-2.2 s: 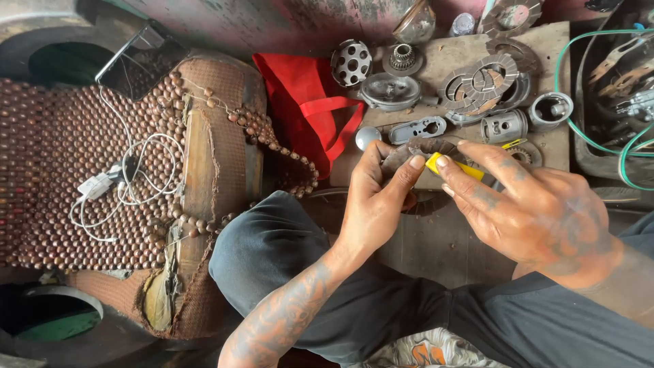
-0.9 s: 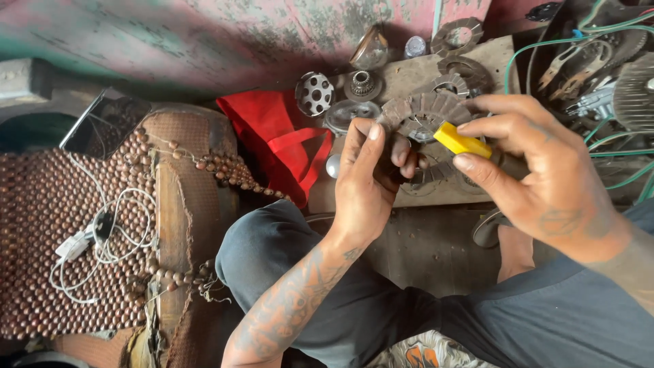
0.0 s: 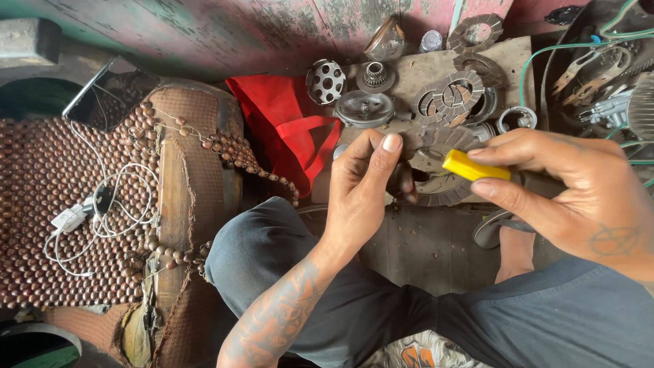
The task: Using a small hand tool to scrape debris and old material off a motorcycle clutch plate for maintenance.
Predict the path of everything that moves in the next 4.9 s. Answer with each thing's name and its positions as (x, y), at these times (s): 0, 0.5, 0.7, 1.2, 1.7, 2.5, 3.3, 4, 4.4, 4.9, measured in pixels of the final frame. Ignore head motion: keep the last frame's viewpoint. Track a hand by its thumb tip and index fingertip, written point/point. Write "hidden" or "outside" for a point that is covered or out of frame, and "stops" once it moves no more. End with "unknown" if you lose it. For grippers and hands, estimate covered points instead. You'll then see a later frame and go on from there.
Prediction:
brown segmented clutch plate: (437, 164) (411, 183) (408, 188) (408, 189) (410, 189) (412, 187) (411, 189) (414, 188) (417, 178) (430, 158)
yellow utility knife: (478, 169) (462, 194) (445, 204) (447, 207) (447, 206) (443, 205) (445, 203) (439, 199) (444, 179) (458, 160)
left hand: (395, 139)/(394, 172) (374, 176)/(386, 173) (383, 192)/(386, 186) (402, 196)/(390, 189) (403, 190)/(385, 193) (404, 188)/(394, 188) (405, 189)/(385, 195) (400, 183)/(391, 194) (408, 165)/(393, 174) (424, 141)/(402, 150)
right hand: (480, 190)/(476, 157) (468, 210)/(473, 187) (444, 223)/(442, 200) (443, 218)/(440, 204) (446, 221)/(435, 201) (438, 220)/(431, 202) (442, 219)/(436, 199) (434, 213)/(433, 197) (444, 193)/(438, 179) (455, 177)/(452, 155)

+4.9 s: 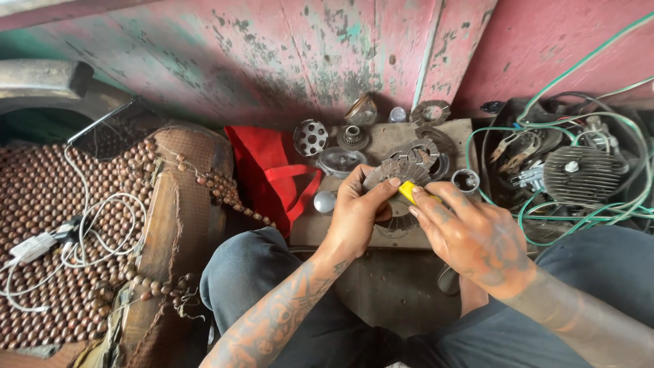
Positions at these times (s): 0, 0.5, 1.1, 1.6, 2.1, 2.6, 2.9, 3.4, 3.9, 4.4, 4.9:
brown segmented clutch plate: (399, 194) (427, 173) (419, 160) (405, 173) (396, 184) (395, 188) (393, 188) (394, 189) (394, 192) (393, 197) (392, 184)
yellow utility knife: (419, 195) (451, 171) (443, 159) (427, 170) (420, 177) (418, 180) (416, 181) (415, 185) (413, 186) (410, 190) (441, 163)
left hand: (394, 181)/(378, 188) (433, 152)/(415, 165) (425, 145)/(405, 158) (407, 155)/(396, 169) (401, 165)/(386, 179) (398, 166)/(386, 184) (400, 166)/(386, 183) (397, 169)/(387, 182) (393, 173)/(388, 186) (391, 174)/(388, 189) (374, 155)/(359, 182)
right hand: (417, 208)/(415, 192) (452, 180)/(447, 173) (442, 168)/(440, 162) (426, 182)/(427, 175) (418, 188)/(421, 182) (416, 191)/(418, 183) (414, 193)/(415, 182) (413, 197)/(414, 187) (411, 199)/(411, 189) (412, 200)/(410, 192) (440, 178)/(444, 157)

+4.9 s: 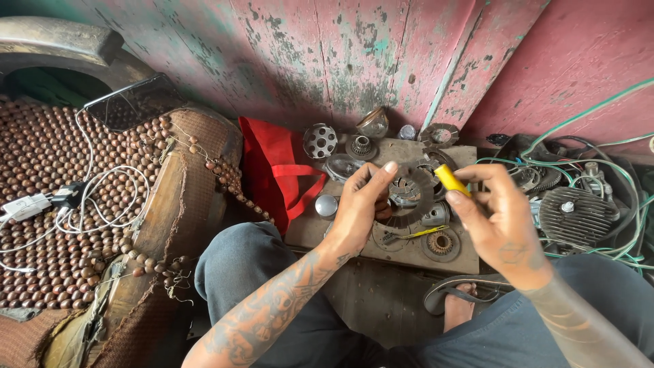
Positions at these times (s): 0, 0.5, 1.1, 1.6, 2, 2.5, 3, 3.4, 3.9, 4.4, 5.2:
brown segmented clutch plate: (405, 196) (412, 184) (416, 190) (415, 194) (410, 190) (409, 191) (409, 193) (408, 195) (407, 192) (409, 192) (402, 199)
yellow utility knife: (454, 183) (451, 188) (458, 181) (459, 187) (445, 199) (436, 202) (433, 201) (433, 202) (432, 199) (434, 198) (427, 203)
left hand: (392, 166)/(372, 190) (377, 167)/(373, 181) (388, 176)/(401, 181) (407, 183)/(418, 194) (406, 187)/(402, 182) (407, 187)/(399, 188) (407, 186)/(399, 189) (404, 186)/(389, 195) (406, 184)/(389, 191) (407, 184)/(391, 192) (401, 187)/(384, 198)
right hand: (451, 197)/(457, 178) (453, 201)/(447, 175) (456, 195)/(454, 174) (457, 206)/(454, 177) (446, 208)/(442, 192) (438, 213)/(429, 195) (437, 211)/(428, 193) (436, 212)/(428, 196) (438, 211)/(427, 194) (437, 210)/(429, 194) (427, 214)/(422, 199)

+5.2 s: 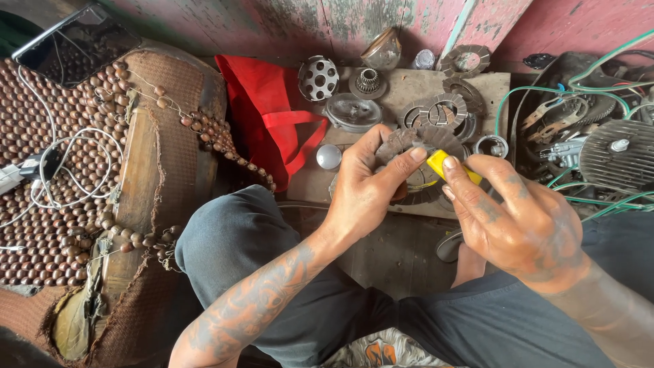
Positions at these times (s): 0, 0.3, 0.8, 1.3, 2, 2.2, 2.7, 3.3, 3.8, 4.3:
brown segmented clutch plate: (420, 166) (421, 168) (421, 171) (422, 164) (420, 171) (421, 177) (416, 174) (418, 182) (412, 168) (418, 179)
yellow utility knife: (454, 169) (454, 165) (455, 159) (456, 174) (455, 176) (457, 173) (450, 178) (456, 175) (448, 182) (453, 179)
left hand: (419, 151)/(396, 165) (420, 149)/(396, 167) (421, 143)/(392, 171) (422, 159)/(405, 159) (422, 157)/(397, 173) (422, 154)/(382, 181) (416, 163)/(401, 171) (419, 161)/(388, 187) (416, 160)/(405, 152) (421, 162)/(390, 171)
right hand: (452, 182)/(447, 163) (456, 182)/(447, 159) (456, 178)/(450, 151) (456, 189)/(447, 166) (454, 188)/(447, 170) (455, 186)/(447, 169) (454, 187)/(442, 176) stops

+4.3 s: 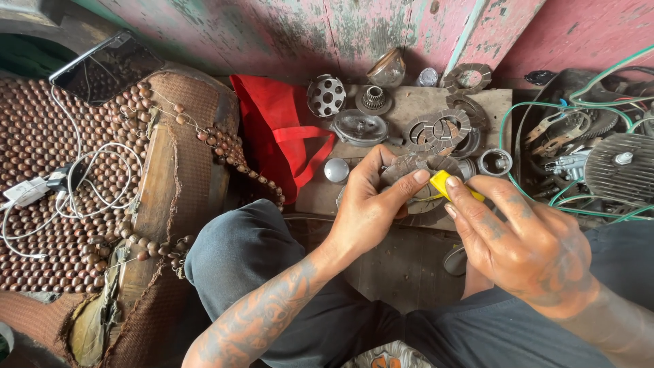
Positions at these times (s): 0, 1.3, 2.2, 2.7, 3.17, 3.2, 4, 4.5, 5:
brown segmented clutch plate: (422, 188) (417, 191) (418, 190) (422, 190) (418, 192) (418, 192) (420, 196) (431, 188) (446, 179)
yellow utility knife: (456, 188) (453, 188) (446, 188) (450, 190) (446, 191) (446, 191) (448, 191) (459, 183) (472, 177)
left hand: (425, 172)/(395, 181) (418, 171)/(380, 184) (414, 173)/(395, 184) (418, 174)/(404, 182) (414, 175)/(396, 187) (413, 175)/(395, 188) (415, 175)/(398, 189) (427, 168)/(402, 183) (441, 158)/(415, 170)
right hand: (463, 198)/(448, 185) (455, 199)/(446, 184) (447, 201)/(442, 186) (450, 203)/(443, 187) (446, 202)/(439, 188) (447, 202)/(440, 188) (448, 205)/(440, 187) (457, 196)/(452, 178) (472, 190)/(465, 171)

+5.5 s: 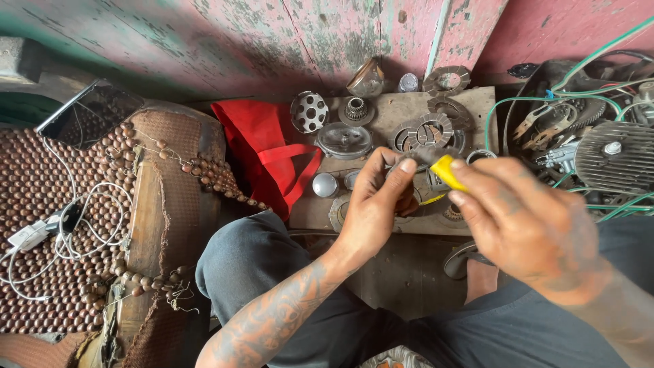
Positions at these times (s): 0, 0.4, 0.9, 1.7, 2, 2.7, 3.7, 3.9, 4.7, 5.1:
brown segmented clutch plate: (423, 181) (415, 172) (391, 202) (387, 225) (416, 210) (445, 180) (420, 177) (418, 183) (408, 197) (403, 202)
yellow utility knife: (455, 175) (464, 179) (434, 192) (453, 218) (484, 228) (485, 198) (454, 184) (451, 186) (439, 196) (433, 209)
left hand: (408, 164)/(401, 178) (380, 160)/(381, 173) (355, 188)/(352, 199) (360, 196)/(350, 218) (389, 179)/(371, 200) (444, 171)/(427, 165) (425, 165)/(393, 174) (420, 168)/(389, 181) (407, 176)/(383, 191) (404, 191)/(383, 194)
right hand: (458, 193)/(453, 168) (466, 200)/(463, 166) (438, 215)/(432, 183) (455, 236)/(458, 208) (476, 242)/(483, 210) (482, 202)/(493, 187) (452, 193)/(458, 174) (448, 197)/(454, 178) (438, 204)/(440, 185) (434, 216)/(434, 199)

